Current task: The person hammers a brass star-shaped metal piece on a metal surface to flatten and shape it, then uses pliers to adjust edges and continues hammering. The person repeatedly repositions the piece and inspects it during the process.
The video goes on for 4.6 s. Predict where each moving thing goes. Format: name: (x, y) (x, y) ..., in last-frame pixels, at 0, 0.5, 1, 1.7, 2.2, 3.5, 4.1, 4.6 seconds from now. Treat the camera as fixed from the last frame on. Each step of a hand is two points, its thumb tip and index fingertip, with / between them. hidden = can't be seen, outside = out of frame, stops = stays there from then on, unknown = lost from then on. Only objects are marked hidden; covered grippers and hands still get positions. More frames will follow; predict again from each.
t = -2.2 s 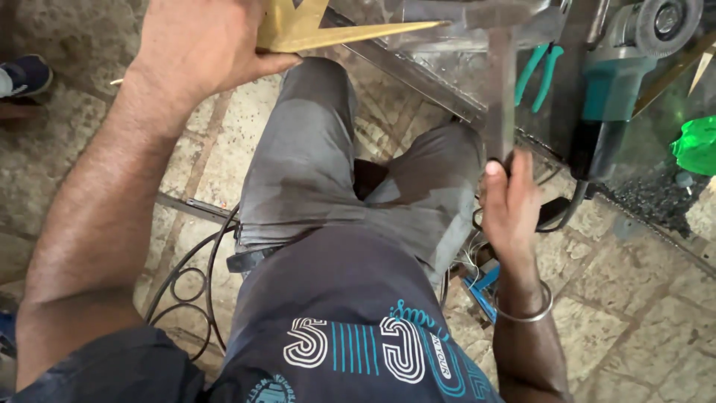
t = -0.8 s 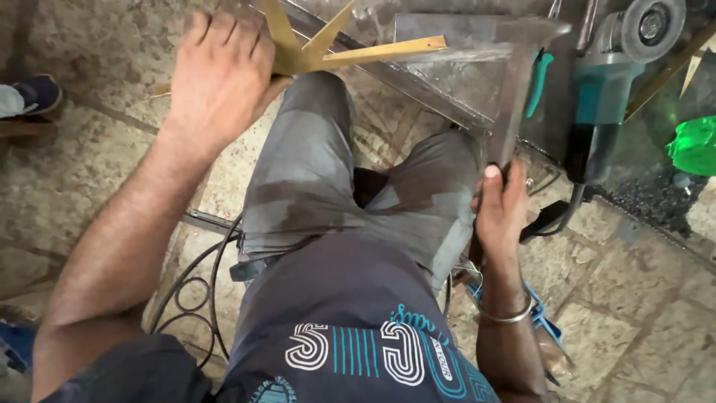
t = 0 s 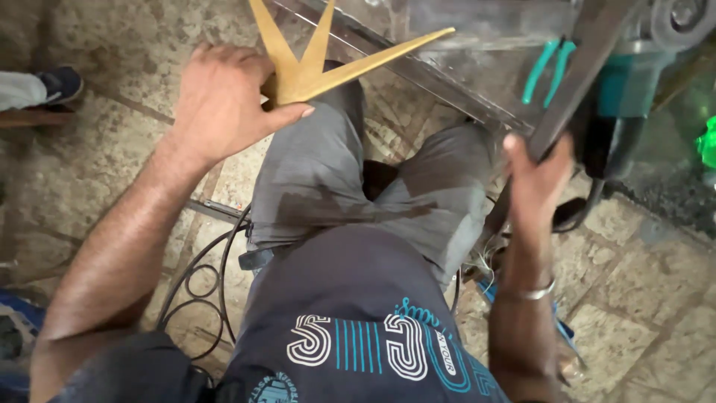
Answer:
brass star-shaped metal piece: (298, 83) (252, 104) (273, 107) (365, 126) (367, 131) (376, 131) (388, 127) (385, 137)
metal hammer: (568, 95) (491, 5) (515, 56) (547, 124) (512, 85) (442, 89) (452, 99) (533, 111)
rectangular steel block: (481, 20) (481, 20) (448, 38) hidden hidden hidden hidden hidden
left hand: (305, 116)/(264, 89) (269, 132)/(227, 127) (290, 138)/(246, 129) (376, 154)/(332, 147) (376, 156)/(334, 158) (374, 162)/(343, 149) (370, 170)/(379, 195) (370, 181)/(381, 198)
right hand: (511, 140)/(531, 132) (471, 51)/(502, 9) outside (498, 180)/(509, 177) (509, 148)/(530, 123) (411, 98)/(421, 89) (433, 99)/(439, 86) (481, 165)/(497, 152)

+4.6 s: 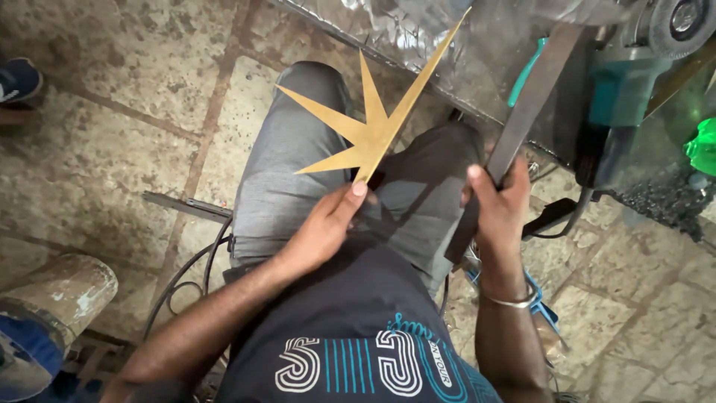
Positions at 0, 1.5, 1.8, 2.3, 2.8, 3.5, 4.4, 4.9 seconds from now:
metal hammer: (526, 112) (524, 68) (528, 61) (580, 59) (520, 82) (518, 69) (544, 68) (524, 64)
left hand: (358, 188)/(370, 201) (364, 184)/(369, 192) (365, 181)/(367, 186) (363, 184)/(365, 191) (368, 183)/(375, 195) stops
right hand: (472, 168)/(488, 154) (534, 128)/(564, 86) (531, 125)/(557, 91) (562, 118)/(592, 76) (518, 134)/(539, 95) (529, 132)/(556, 97) (536, 127)/(568, 84) (525, 127)/(550, 82)

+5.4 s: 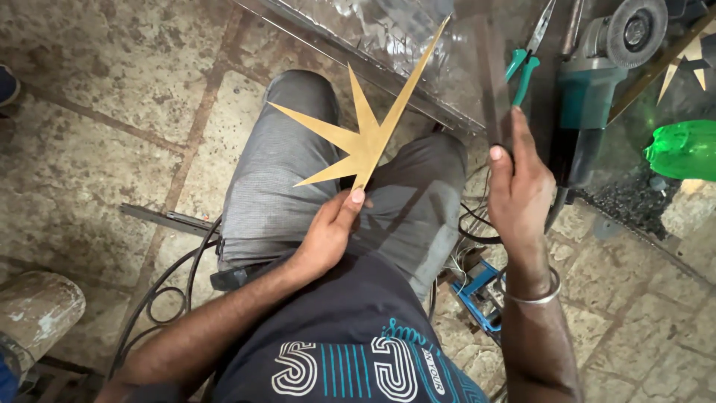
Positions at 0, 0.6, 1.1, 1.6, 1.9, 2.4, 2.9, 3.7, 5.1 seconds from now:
brass star-shaped metal piece: (367, 149) (369, 146) (350, 147) (377, 179) (382, 187) (385, 187) (370, 186) (335, 145) (329, 140)
metal hammer: (496, 90) (499, 84) (522, 57) (605, 27) (605, 27) (605, 27) (605, 27) (530, 121) (495, 134)
left hand: (357, 194)/(367, 208) (359, 192)/(369, 205) (330, 185)/(320, 165) (326, 192)/(316, 161) (326, 193)/(315, 167) (326, 192)/(315, 167) (327, 220)/(325, 193) (316, 178)/(313, 194) (306, 171)/(298, 176)
right hand: (498, 146)/(518, 108) (511, 135)/(535, 93) (503, 103)/(539, 62) (590, 131)/(575, 88) (589, 137)/(584, 107) (594, 138)/(593, 109) (577, 117)/(569, 76) (513, 129)/(526, 107) (479, 178)/(494, 155)

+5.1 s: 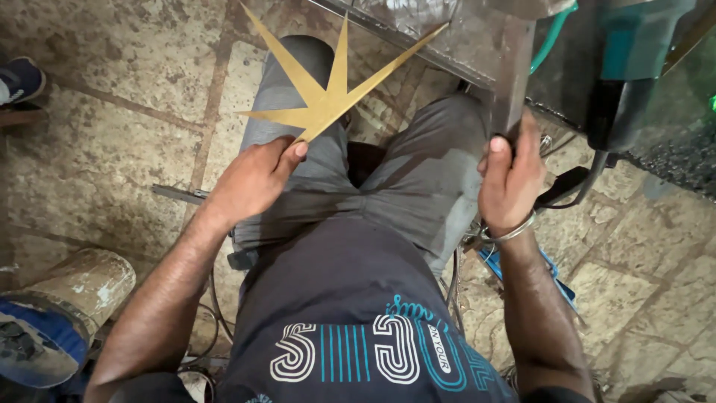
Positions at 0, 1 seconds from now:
metal hammer: (511, 84) (524, 59)
left hand: (303, 146)/(298, 152) (298, 149)/(309, 180)
right hand: (497, 139)/(516, 110) (510, 119)/(528, 93)

